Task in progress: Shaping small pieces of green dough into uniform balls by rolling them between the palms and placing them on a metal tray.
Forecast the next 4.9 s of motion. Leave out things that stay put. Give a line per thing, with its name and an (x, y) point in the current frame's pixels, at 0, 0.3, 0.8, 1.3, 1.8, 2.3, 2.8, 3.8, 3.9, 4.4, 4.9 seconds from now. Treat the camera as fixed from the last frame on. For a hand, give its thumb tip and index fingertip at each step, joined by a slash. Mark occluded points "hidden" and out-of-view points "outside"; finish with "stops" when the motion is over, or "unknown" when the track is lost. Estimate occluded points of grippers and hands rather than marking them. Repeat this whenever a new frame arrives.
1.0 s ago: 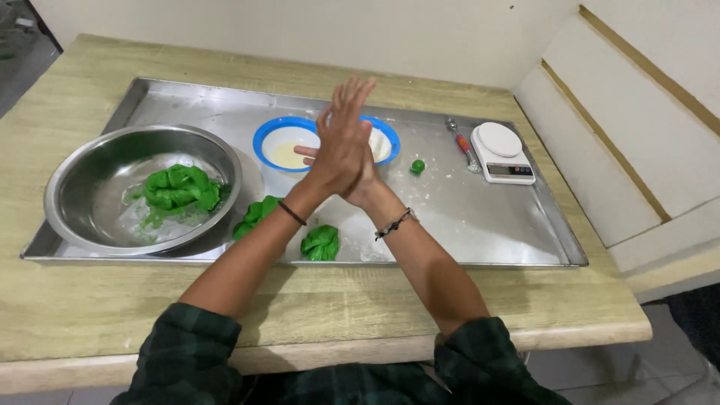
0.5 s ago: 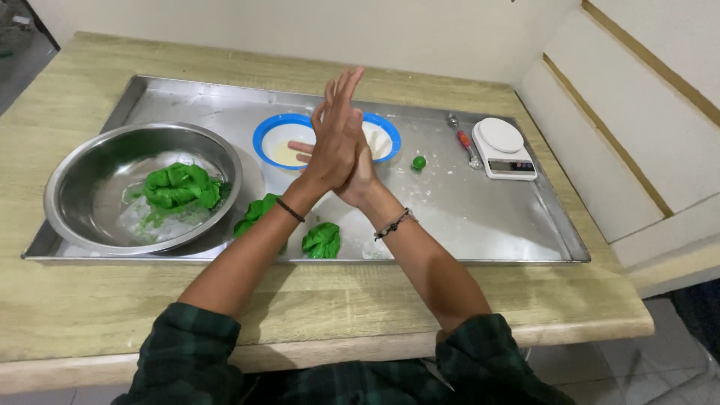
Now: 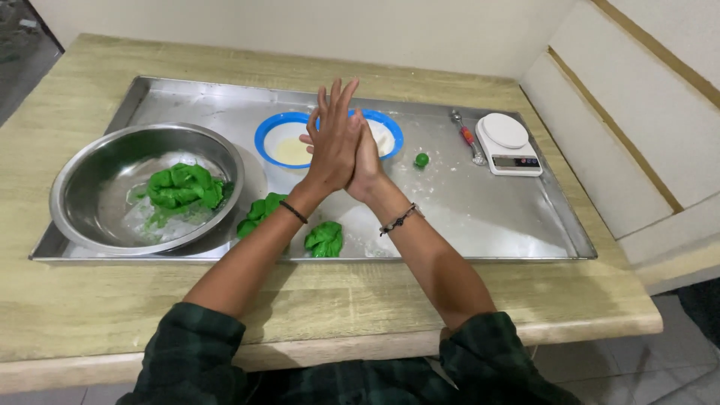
small green dough ball: hidden hidden hidden hidden hidden hidden hidden (355, 128) (351, 127) (365, 143) (362, 136)
left hand: (362, 119)/(355, 81) (372, 120)/(371, 82) (355, 101)/(359, 66) (368, 111)/(365, 75) (366, 116)/(339, 95) (359, 117)/(329, 104) (352, 102)/(348, 77) (357, 141)/(364, 125) (351, 141)/(356, 124) (359, 132)/(358, 129) (351, 145)/(360, 136)
right hand: (366, 106)/(321, 102) (364, 106)/(320, 104) (362, 109)/(318, 116) (371, 101)/(331, 105) (361, 104)/(318, 103) (354, 109)/(330, 98) (348, 115)/(329, 118) (381, 100)/(344, 109) (378, 100)/(343, 110) (382, 117)/(352, 121) (381, 109)/(347, 121)

